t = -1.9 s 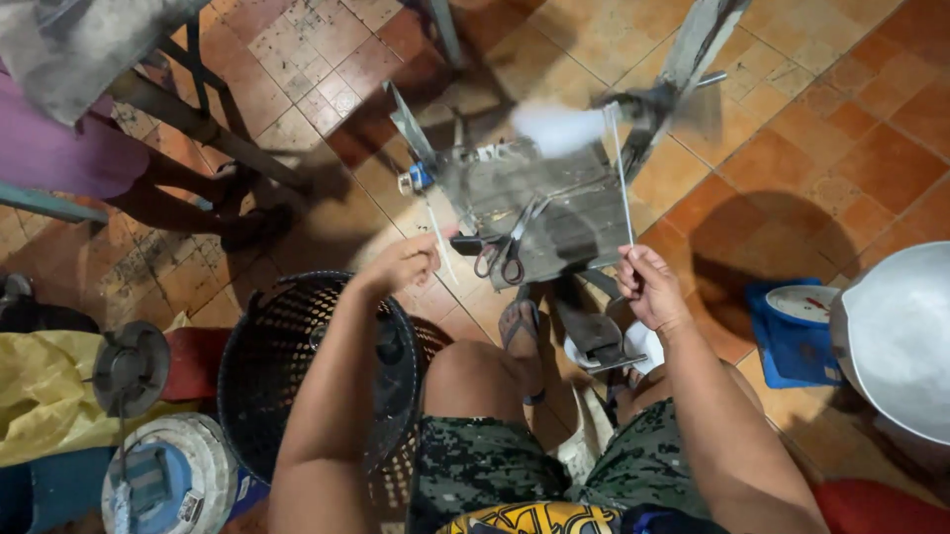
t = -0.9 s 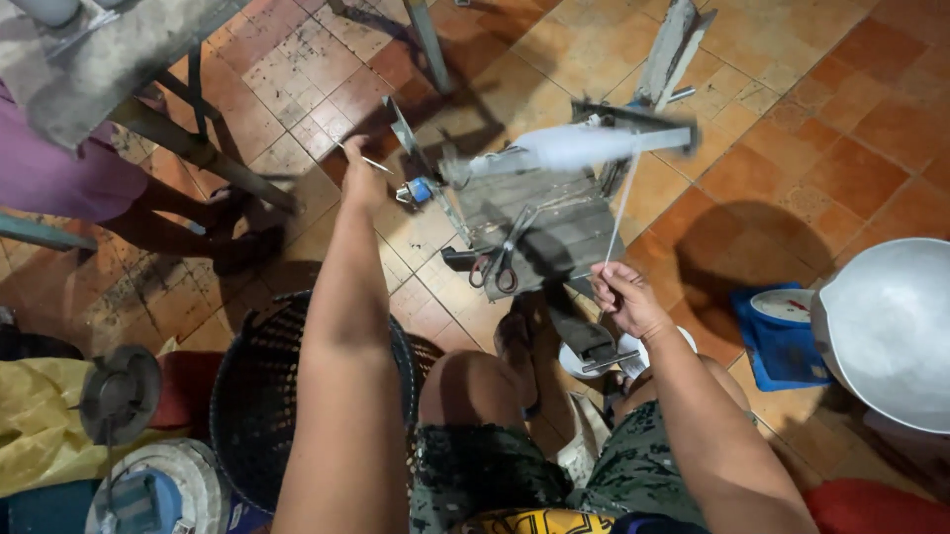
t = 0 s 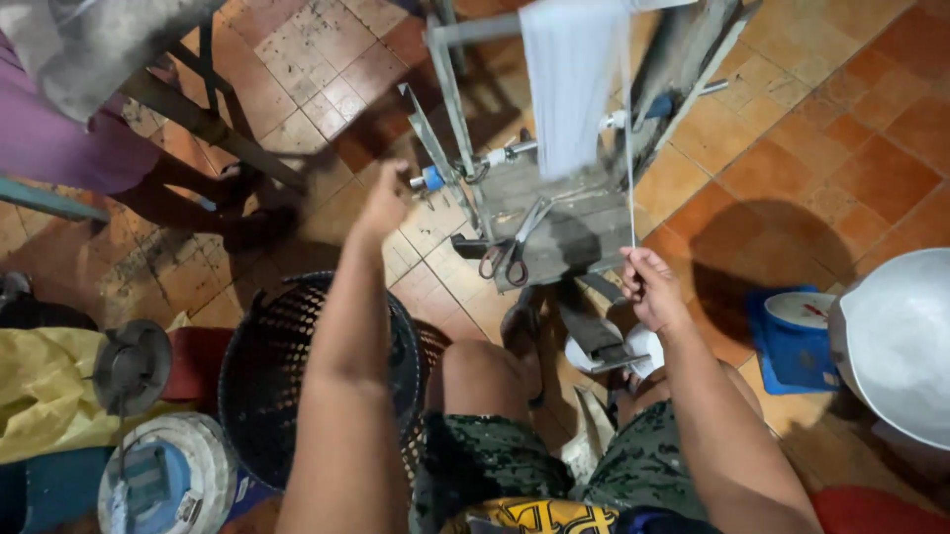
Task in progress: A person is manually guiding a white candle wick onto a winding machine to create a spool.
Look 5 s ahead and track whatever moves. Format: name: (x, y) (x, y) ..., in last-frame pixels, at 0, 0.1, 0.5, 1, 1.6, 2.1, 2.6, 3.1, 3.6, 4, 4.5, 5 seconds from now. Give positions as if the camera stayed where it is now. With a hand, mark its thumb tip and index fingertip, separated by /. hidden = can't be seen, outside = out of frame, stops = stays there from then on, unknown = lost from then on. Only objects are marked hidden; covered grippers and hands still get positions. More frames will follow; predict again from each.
hand-cranked metal winding reel: (546, 104) (547, 112) (561, 158) (580, 144) (575, 149) (582, 153) (550, 143) (549, 149) (549, 146) (572, 130) (550, 135) (548, 141)
white candle wick strand: (631, 200) (626, 208) (647, 237) (627, 212) (610, 239) (626, 286) (600, 317) (669, 278) (625, 321) (623, 299) (635, 280) (636, 287)
left hand: (409, 198)/(407, 160) (426, 229)/(429, 201) (374, 208)/(388, 165) (381, 166)/(371, 161) (374, 176)/(371, 180) (377, 191)/(372, 199) (394, 217)/(390, 219) (436, 250)/(429, 251) (441, 263)/(448, 265) (572, 185)/(581, 155) (547, 89)/(539, 62) (544, 85)/(530, 78)
right hand: (632, 253)/(624, 249) (634, 253)/(628, 249) (631, 253)/(626, 253) (587, 279)/(579, 275) (562, 325)/(554, 323) (603, 435)/(573, 423) (626, 419)/(626, 419) (706, 384)/(699, 376) (675, 491)/(657, 481) (664, 489)/(649, 479) (685, 423)/(679, 416) (663, 418)/(658, 397)

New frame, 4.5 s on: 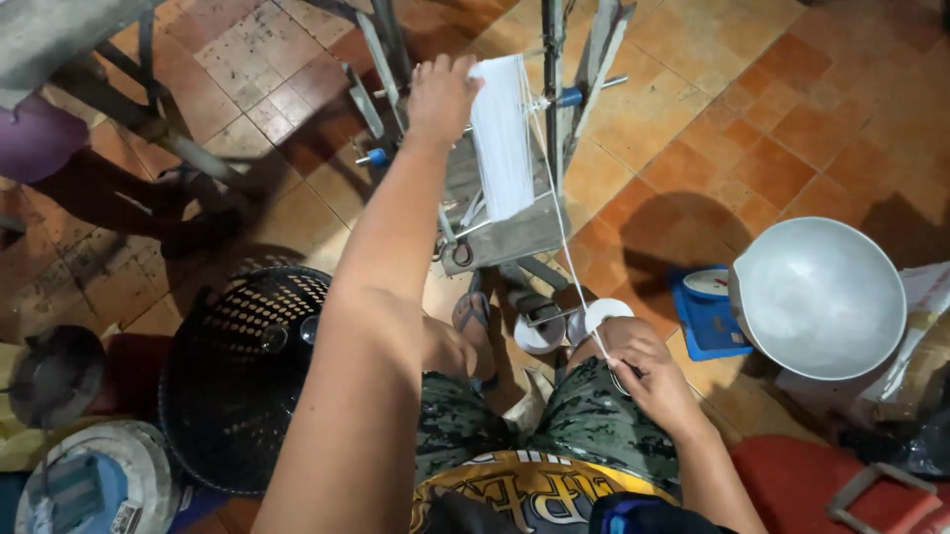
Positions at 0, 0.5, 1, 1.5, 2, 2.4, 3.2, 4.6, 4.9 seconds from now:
hand-cranked metal winding reel: (487, 126) (486, 133) (480, 139) (491, 136) (496, 136) (500, 138) (495, 134) (522, 122) (494, 82)
white candle wick strand: (568, 255) (570, 263) (582, 277) (582, 277) (582, 277) (582, 277) (582, 277) (571, 174) (553, 165)
left hand: (478, 78)/(470, 55) (476, 76)/(464, 71) (424, 171)/(426, 160) (448, 206)/(419, 183) (456, 220)/(433, 209) (453, 206)/(438, 212) (449, 211)/(439, 213) (419, 174)/(419, 159) (402, 59)/(401, 20)
right hand: (609, 363)/(605, 359) (592, 363)/(587, 345) (544, 167)/(548, 159) (537, 148)/(560, 131) (547, 159)/(560, 147) (558, 174)/(568, 161) (554, 208)/(597, 183) (569, 226)/(564, 223) (564, 217)/(559, 215)

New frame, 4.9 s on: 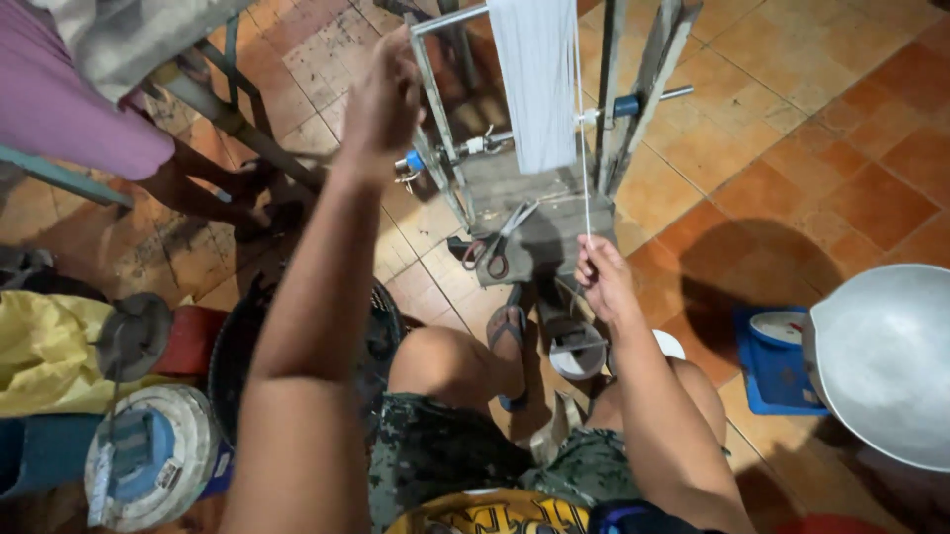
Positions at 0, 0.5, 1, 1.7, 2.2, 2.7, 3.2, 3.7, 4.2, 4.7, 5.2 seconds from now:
hand-cranked metal winding reel: (520, 96) (526, 120) (536, 132) (534, 132) (551, 134) (544, 146) (552, 111) (534, 147) (538, 123) (532, 145) (536, 125)
white candle wick strand: (585, 185) (586, 207) (594, 213) (593, 216) (599, 195) (604, 243) (619, 189) (610, 235) (617, 205) (610, 212) (610, 213)
left hand: (407, 72)/(408, 32) (399, 174)/(401, 132) (434, 186)/(423, 158) (417, 165)/(426, 164) (401, 236)/(403, 207) (368, 130)/(363, 108) (375, 169)/(369, 174) (353, 165)/(346, 171) (383, 173)/(373, 184) (345, 126)/(344, 119) (401, 227)/(408, 228)
right hand: (587, 243)/(582, 240) (583, 242)/(578, 241) (590, 249)/(584, 248) (590, 248)/(586, 247) (596, 249)/(590, 247) (603, 255)/(599, 250) (605, 241)/(599, 243) (604, 244)/(599, 244) (614, 242)/(607, 243) (608, 246)/(602, 248) (610, 247)/(604, 250)

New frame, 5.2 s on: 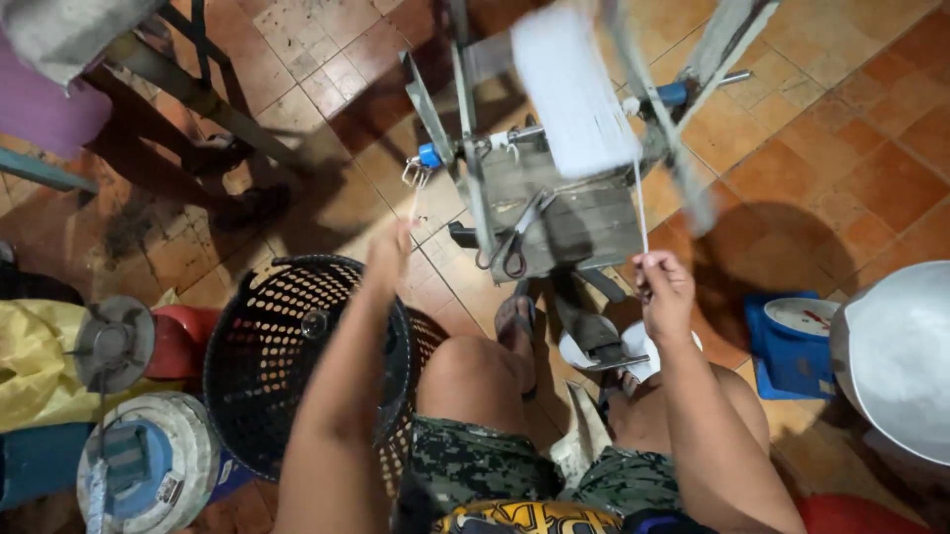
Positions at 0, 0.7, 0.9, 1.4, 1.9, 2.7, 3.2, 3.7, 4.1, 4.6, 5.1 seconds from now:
hand-cranked metal winding reel: (561, 111) (563, 149) (566, 148) (609, 141) (547, 117) (603, 99) (545, 147) (548, 131) stops
white candle wick strand: (641, 211) (675, 291) (676, 294) (710, 255) (667, 253) (715, 224) (656, 261) (644, 261) (653, 255) (613, 185) (528, 36)
left hand: (409, 230)/(416, 229) (344, 141)/(348, 110) (339, 113)/(329, 108) (378, 122)/(371, 127) (381, 238)/(375, 237) (363, 98)/(365, 94) (407, 223)/(420, 241) (451, 182)/(444, 154) (456, 188)/(450, 165) (454, 189)/(450, 170) (451, 188)/(443, 178)
right hand: (648, 254)/(641, 257) (686, 347)/(675, 346) (693, 349)/(686, 347) (701, 344)/(688, 341) (694, 330)/(683, 322) (708, 341)/(696, 334) (667, 337)/(657, 329) (673, 340)/(660, 331) (706, 324)/(698, 323) unknown

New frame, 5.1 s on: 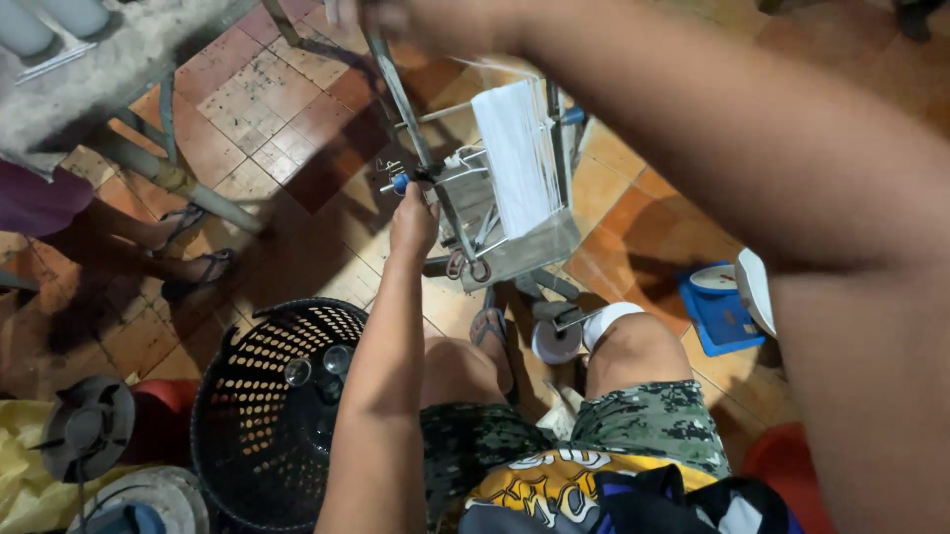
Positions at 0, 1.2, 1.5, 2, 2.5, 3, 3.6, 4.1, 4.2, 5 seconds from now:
hand-cranked metal winding reel: (502, 148) (493, 170) (503, 146) (488, 157) (498, 147) (500, 152) (493, 146) (497, 152) (499, 153) (497, 162)
white candle wick strand: (497, 67) (592, 273) (597, 266) (594, 258) (590, 255) (589, 247) (590, 242) (588, 250) stops
left hand: (433, 204)/(425, 198) (499, 97)/(491, 96) (526, 154)/(519, 159) (562, 226)/(551, 221) (548, 222)/(551, 212) (520, 187)/(515, 190) (544, 163)/(535, 174) (514, 202)/(513, 192) (487, 203)/(482, 175) (422, 148)/(432, 142)
right hand: (375, 43)/(391, 54) (623, 340)/(615, 341) (628, 339)/(618, 331) (631, 340)/(616, 331) (627, 339)/(615, 330) stops

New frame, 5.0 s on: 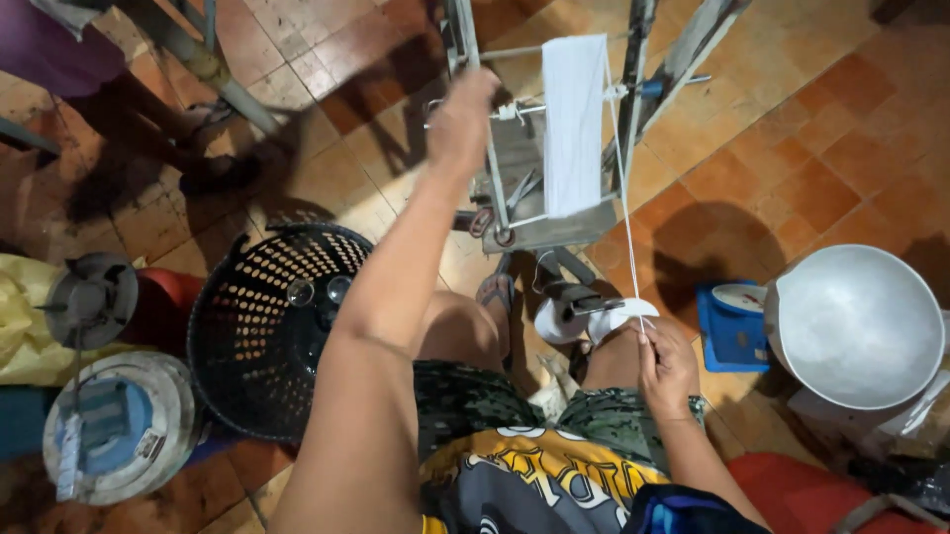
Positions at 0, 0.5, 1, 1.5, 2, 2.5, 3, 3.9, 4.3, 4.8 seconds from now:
hand-cranked metal winding reel: (558, 119) (561, 110) (587, 84) (556, 111) (594, 117) (554, 106) (570, 124) (559, 124) (563, 124) (553, 71)
white candle wick strand: (629, 245) (631, 242) (645, 209) (636, 219) (660, 217) (633, 211) (650, 248) (632, 265) (620, 261) (635, 233)
left hand: (480, 83)/(491, 80) (402, 43)/(397, 33) (385, 129)/(386, 114) (405, 198)/(408, 182) (383, 65)/(395, 64) (427, 176)/(450, 145) (393, 62)/(401, 51) (369, 71)/(414, 88) (396, 53)/(424, 60) (432, 151)/(445, 165)

